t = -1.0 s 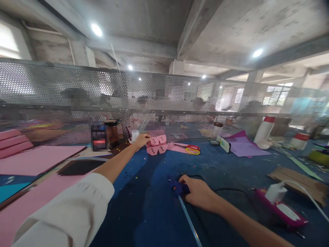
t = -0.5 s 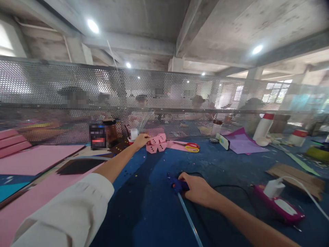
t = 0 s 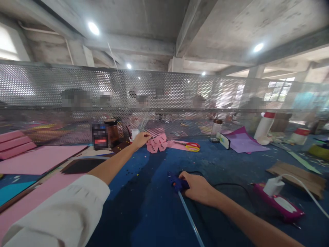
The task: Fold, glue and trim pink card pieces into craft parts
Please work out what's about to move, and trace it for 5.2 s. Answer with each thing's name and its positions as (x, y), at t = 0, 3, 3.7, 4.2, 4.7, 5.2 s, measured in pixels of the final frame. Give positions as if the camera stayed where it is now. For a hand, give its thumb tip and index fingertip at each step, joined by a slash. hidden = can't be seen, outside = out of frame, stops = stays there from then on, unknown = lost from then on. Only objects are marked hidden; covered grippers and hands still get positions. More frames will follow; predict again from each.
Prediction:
blue hot glue gun: (178, 183) (193, 166) (196, 166) stops
square pink paper sheet: (44, 193) (44, 193) (19, 218) (46, 166) (133, 186) (134, 179)
left hand: (152, 137)/(151, 135) (76, 205)/(76, 206) (74, 207)/(72, 212) (26, 176)/(27, 174) (117, 173)/(113, 181) (124, 180)/(123, 163)
right hand: (182, 191)/(180, 181) (195, 170)/(194, 163) (193, 162)/(191, 157) (185, 164)/(182, 157) (168, 180)/(164, 172) (177, 178)/(171, 180)

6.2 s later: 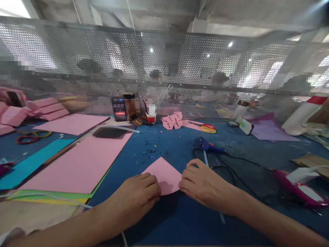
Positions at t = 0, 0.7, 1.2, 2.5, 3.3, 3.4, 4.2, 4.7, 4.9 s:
left hand: (157, 193)/(158, 199) (157, 198)/(157, 200) (155, 194)/(155, 199) (150, 195)/(150, 196) (148, 195)/(147, 196) (146, 195)/(145, 196) (133, 196)/(134, 198) (127, 193)/(129, 197) (126, 195)/(128, 198)
right hand: (185, 186)/(185, 189) (178, 195)/(181, 195) (180, 195)/(180, 195) (175, 195)/(175, 195) (175, 193)/(177, 195) stops

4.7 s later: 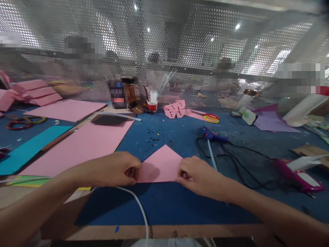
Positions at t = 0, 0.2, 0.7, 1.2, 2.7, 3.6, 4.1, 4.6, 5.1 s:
square pink paper sheet: (163, 167) (164, 167) (164, 164) (165, 163) (165, 162) (167, 160) stops
left hand: (132, 179)/(134, 183) (131, 181)/(133, 184) (140, 177)/(143, 180) (137, 177)/(140, 179) (161, 175)/(154, 178) (165, 174)/(160, 175) stops
right hand: (180, 179)/(182, 181) (180, 179)/(182, 181) (180, 175)/(182, 177) (177, 179)/(177, 179) (176, 176)/(179, 177) (175, 176)/(179, 177) (182, 175)/(185, 177) (187, 174)/(190, 176) (187, 176)/(189, 177)

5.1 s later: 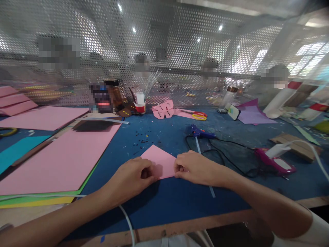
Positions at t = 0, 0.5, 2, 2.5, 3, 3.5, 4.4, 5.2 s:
square pink paper sheet: (158, 162) (158, 162) (160, 163) (160, 163) (157, 162) (157, 162) (152, 165) (152, 165)
left hand: (155, 176)/(149, 178) (156, 176)/(148, 178) (156, 176)/(148, 179) (156, 176)/(148, 179) (154, 176)/(149, 178) (155, 174)/(149, 177) (127, 186)/(128, 188) (134, 182)/(133, 183)
right hand: (177, 175)/(179, 175) (179, 173)/(179, 174) (194, 168)/(193, 172) (197, 168)/(196, 170) (167, 177)/(170, 174) stops

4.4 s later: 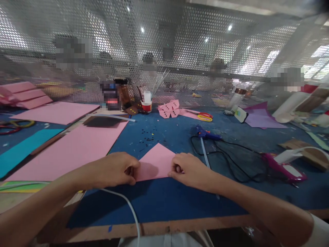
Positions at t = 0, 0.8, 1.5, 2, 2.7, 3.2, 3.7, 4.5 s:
square pink paper sheet: (157, 163) (157, 163) (160, 160) (161, 158) (162, 159) (163, 159) stops
left hand: (133, 181)/(134, 183) (139, 177)/(138, 179) (160, 173)/(153, 175) (162, 171)/(158, 172) (158, 172)/(157, 173) (161, 172)/(157, 173) stops
right hand: (171, 174)/(176, 174) (171, 174)/(175, 174) (171, 174)/(174, 174) (171, 174)/(174, 173) (179, 172)/(176, 172) (185, 173)/(180, 172) (188, 171)/(182, 172) (194, 172)/(185, 171)

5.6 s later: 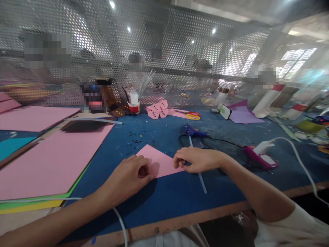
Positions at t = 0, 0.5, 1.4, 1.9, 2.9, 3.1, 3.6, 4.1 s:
square pink paper sheet: (155, 162) (156, 162) (156, 162) (154, 161) (145, 164) (144, 164) (142, 165) (141, 165)
left hand: (152, 175)/(146, 176) (153, 175)/(146, 176) (153, 175)/(146, 176) (152, 175)/(146, 175) (133, 184)/(134, 184) (130, 185)/(130, 185) (126, 186)/(127, 186) (125, 187)/(124, 186)
right hand: (188, 167)/(177, 169) (192, 165)/(177, 169) (190, 167)/(177, 169) (171, 172)/(171, 171) (158, 175)/(156, 173) (157, 175)/(156, 173) (152, 177)/(151, 173) (154, 178)/(151, 174)

